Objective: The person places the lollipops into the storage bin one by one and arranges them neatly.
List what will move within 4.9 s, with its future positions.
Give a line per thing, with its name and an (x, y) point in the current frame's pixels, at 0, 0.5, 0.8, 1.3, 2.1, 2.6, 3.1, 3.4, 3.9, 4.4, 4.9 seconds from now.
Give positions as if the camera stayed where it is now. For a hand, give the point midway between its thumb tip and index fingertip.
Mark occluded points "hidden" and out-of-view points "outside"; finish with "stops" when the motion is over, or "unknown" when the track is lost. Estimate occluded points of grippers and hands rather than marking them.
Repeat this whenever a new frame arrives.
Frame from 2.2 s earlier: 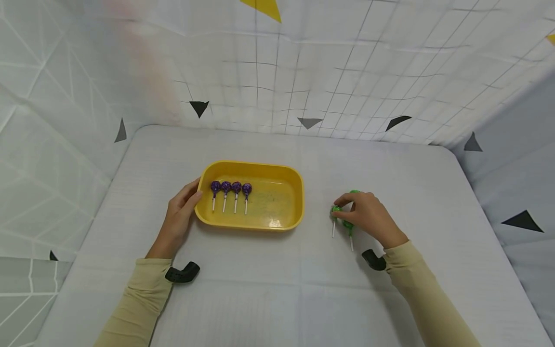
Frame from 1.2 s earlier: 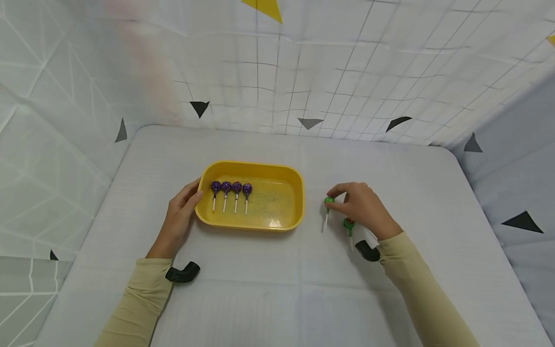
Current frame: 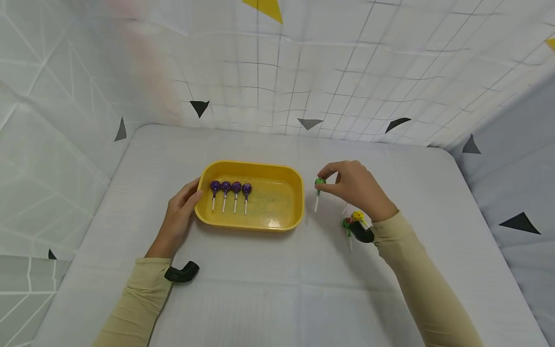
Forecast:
green lollipop: (319, 189) (310, 185) (301, 182) (287, 183) (267, 188) (260, 192) (256, 195) stops
right hand: (323, 185) (314, 181) (305, 179) (290, 180) (270, 184) (262, 185) stops

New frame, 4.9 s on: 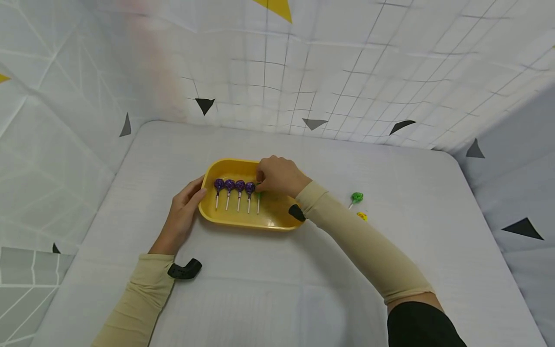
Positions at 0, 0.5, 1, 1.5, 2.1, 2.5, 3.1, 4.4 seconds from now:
right hand: (263, 187) (264, 186) (266, 186) (269, 185) (278, 185) (286, 187) (303, 190) (349, 217)

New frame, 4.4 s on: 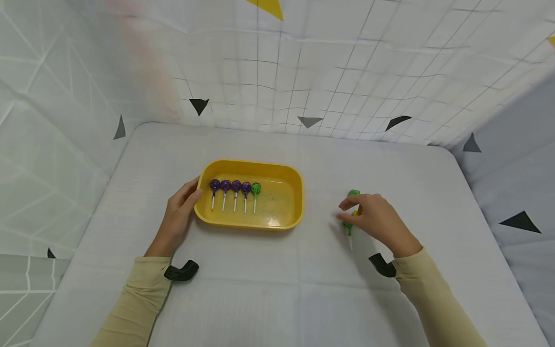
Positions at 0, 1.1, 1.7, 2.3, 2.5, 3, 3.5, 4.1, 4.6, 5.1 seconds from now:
green lollipop: (349, 229) (348, 230) (347, 230) (346, 230) (344, 229) (338, 225) (334, 217) (323, 206) (314, 198) (304, 194)
right hand: (345, 215) (352, 225) (352, 225) (350, 225) (349, 224) (344, 221) (339, 213) (327, 202) (318, 194) (308, 189)

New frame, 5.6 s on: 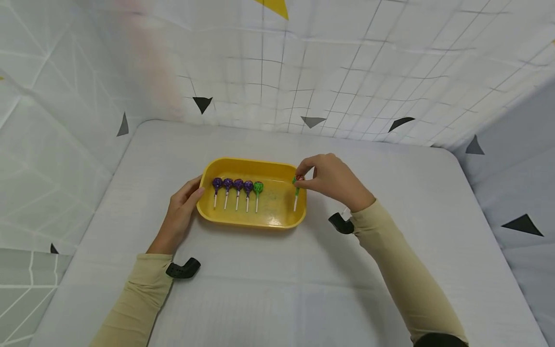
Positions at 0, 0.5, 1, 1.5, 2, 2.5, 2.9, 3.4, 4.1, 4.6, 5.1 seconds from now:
green lollipop: (297, 189) (287, 189) (276, 203) (278, 206) (278, 206) (278, 208) (276, 205) (271, 198) (267, 197) stops
right hand: (300, 184) (291, 184) (282, 184) (281, 189) (281, 195) (283, 202) (282, 198) (275, 189) stops

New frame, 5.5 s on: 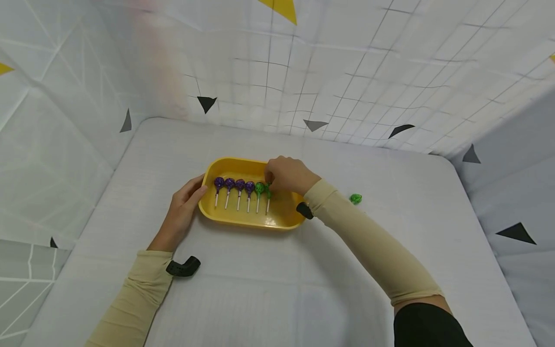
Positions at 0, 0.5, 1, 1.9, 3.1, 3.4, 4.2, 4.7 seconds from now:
right hand: (275, 187) (276, 184) (288, 183) (337, 192) (360, 199) (358, 199) (352, 203) (350, 201)

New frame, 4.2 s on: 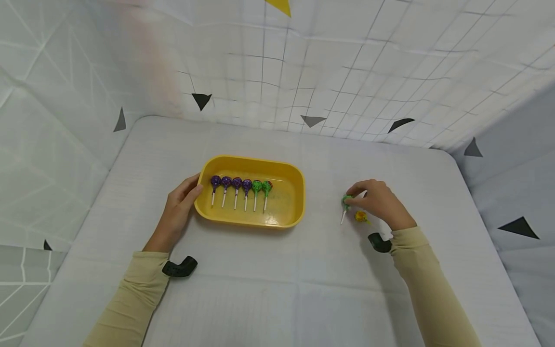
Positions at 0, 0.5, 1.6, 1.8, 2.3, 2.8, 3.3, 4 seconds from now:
green lollipop: (347, 204) (343, 203) (326, 193) (322, 190) (308, 186) (297, 187) (285, 191) (278, 191)
right hand: (351, 201) (349, 198) (330, 189) (327, 186) (314, 181) (301, 183) (289, 186) (285, 183)

